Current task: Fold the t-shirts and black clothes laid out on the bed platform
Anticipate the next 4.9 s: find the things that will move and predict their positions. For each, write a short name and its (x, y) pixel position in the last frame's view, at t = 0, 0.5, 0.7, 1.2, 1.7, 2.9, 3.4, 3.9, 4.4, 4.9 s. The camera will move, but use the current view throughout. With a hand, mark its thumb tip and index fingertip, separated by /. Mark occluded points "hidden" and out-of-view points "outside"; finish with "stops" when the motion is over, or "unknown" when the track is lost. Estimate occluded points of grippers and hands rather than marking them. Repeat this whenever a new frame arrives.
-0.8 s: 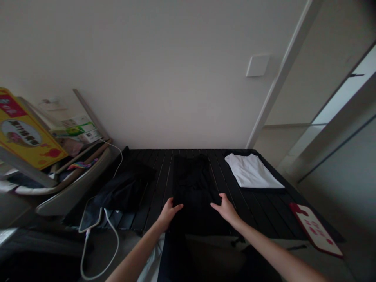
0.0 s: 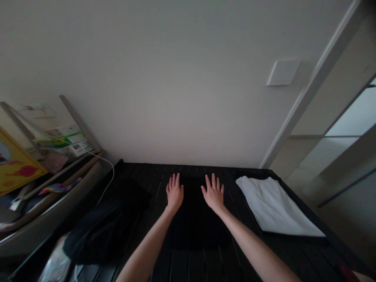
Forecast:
plain black t-shirt: (197, 210) (197, 213) (199, 228) (210, 260) (227, 259) (283, 209) stops
black t-shirt with small chest logo: (107, 222) (107, 222) (107, 222) (107, 222) (107, 222) (107, 222) (107, 222) (114, 226) (181, 264) (198, 236)
left hand: (182, 187)/(179, 176) (182, 198)/(181, 189) (181, 211)/(180, 202) (179, 267)/(175, 245) (215, 262)/(201, 231) (240, 225)/(236, 211) (145, 218)/(147, 204) (118, 226)/(118, 219) (129, 228)/(129, 215) (180, 213)/(172, 213)
right hand: (204, 186)/(208, 177) (205, 197)/(208, 188) (219, 211)/(221, 203) (240, 254)/(240, 256) (253, 239)/(248, 237) (266, 208)/(270, 199) (233, 229)/(235, 213) (221, 236)/(223, 220) (219, 248)/(224, 217) (247, 236)/(243, 229)

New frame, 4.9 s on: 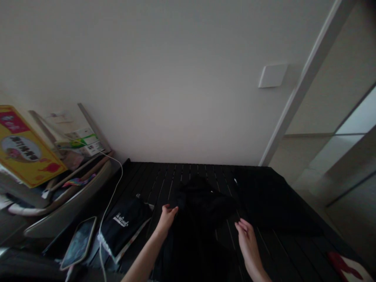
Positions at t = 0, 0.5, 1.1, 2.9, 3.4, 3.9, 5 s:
black t-shirt with small chest logo: (197, 223) (203, 220) (205, 239) (202, 226) (203, 231) (198, 246) (199, 236)
left hand: (181, 202)/(174, 203) (195, 243)/(197, 227) (181, 254)/(185, 246) (146, 205)/(152, 194) (196, 212)/(191, 199) (164, 218)/(164, 213) (171, 201)/(173, 191)
right hand: (238, 221)/(237, 217) (212, 227)/(213, 223) (219, 241)/(225, 233) unknown

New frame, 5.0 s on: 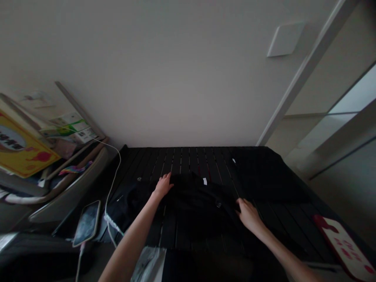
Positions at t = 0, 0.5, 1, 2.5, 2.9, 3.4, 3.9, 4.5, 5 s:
black t-shirt with small chest logo: (200, 211) (197, 192) (192, 179) (188, 176) (185, 181) (185, 184) (185, 190) (187, 206) (195, 206)
left hand: (172, 183)/(172, 173) (156, 164)/(157, 164) (175, 166)/(173, 159) (196, 197)/(197, 197) (150, 217)/(153, 221) (188, 234)/(191, 223) (173, 251)/(183, 243) (141, 249)/(151, 233) (169, 229)/(173, 220)
right hand: (238, 208)/(236, 206) (236, 161)/(234, 159) (197, 170)/(200, 161) (196, 165)/(199, 158) unknown

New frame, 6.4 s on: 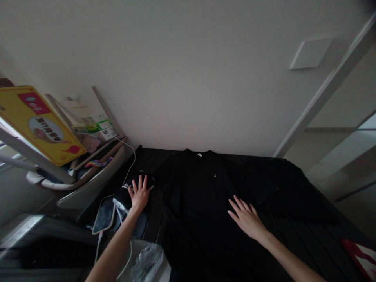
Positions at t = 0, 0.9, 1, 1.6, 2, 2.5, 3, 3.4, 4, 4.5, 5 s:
black t-shirt with small chest logo: (206, 208) (209, 205) (211, 205) (212, 210) (217, 213) (221, 211) (220, 207) (219, 199) (217, 192) (219, 197) (223, 201)
black garment with white lettering: (132, 193) (131, 184) stops
white patterned folded cloth: (122, 208) (135, 199) stops
left hand: (149, 188)/(147, 178) (153, 177)/(157, 175) (153, 176)/(155, 173) (153, 179)/(155, 167) (165, 163)/(164, 150) (219, 178)/(224, 167) (193, 184)/(190, 175) stops
right hand: (230, 211)/(230, 201) (259, 185)/(254, 185) (260, 184)/(256, 184) (183, 254)/(184, 238) (191, 258)/(187, 238) (197, 278)/(186, 249) (212, 208)/(208, 201) (206, 167)/(204, 163) (199, 155)/(201, 154) (216, 161)/(218, 160) (259, 175)/(261, 173)

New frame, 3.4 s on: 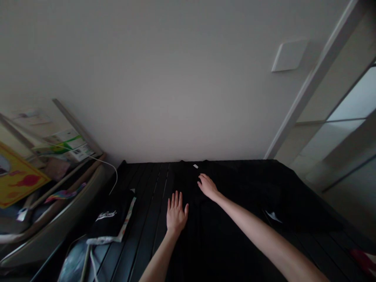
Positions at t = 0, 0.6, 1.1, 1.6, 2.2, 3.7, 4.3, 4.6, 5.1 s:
black t-shirt with small chest logo: (217, 221) (214, 211) (217, 218) (222, 222) (204, 222) (198, 248) (197, 251) (198, 263) outside
left hand: (186, 205)/(182, 192) (186, 204)/(181, 191) (187, 204)/(181, 191) (187, 204)/(181, 192) (184, 203)/(174, 190) (166, 278)/(167, 256) outside outside outside
right hand: (199, 182)/(197, 177) (190, 167)/(193, 165) (209, 173)/(211, 170) (256, 185)/(258, 181) (191, 161)/(193, 161) outside outside outside outside

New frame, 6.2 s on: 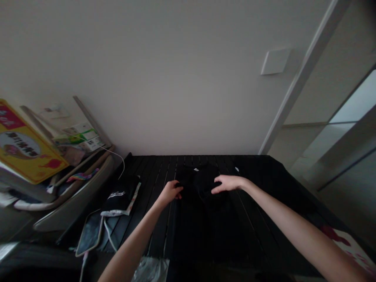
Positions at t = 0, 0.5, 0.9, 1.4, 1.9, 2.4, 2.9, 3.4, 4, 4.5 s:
black t-shirt with small chest logo: (203, 211) (200, 198) (200, 202) (204, 219) (219, 216) (267, 177) (273, 183) stops
black garment with white lettering: (120, 195) (120, 195) (120, 195) (120, 195) (120, 195) (120, 195) (120, 195) (122, 192) (166, 188) (196, 217)
left hand: (185, 187)/(183, 187) (191, 184)/(191, 176) (181, 188)/(176, 182) (181, 214)/(175, 206) (211, 218)/(202, 199) (257, 186)/(239, 165) (196, 195)/(194, 186) (125, 202)/(126, 198) (149, 175)/(148, 175) (185, 200)/(183, 195)
right hand: (213, 192)/(216, 187) (202, 184)/(205, 175) (205, 187)/(206, 178) (225, 207)/(231, 207) (240, 203)/(236, 204) (280, 158)/(287, 148) (218, 211)/(218, 196) stops

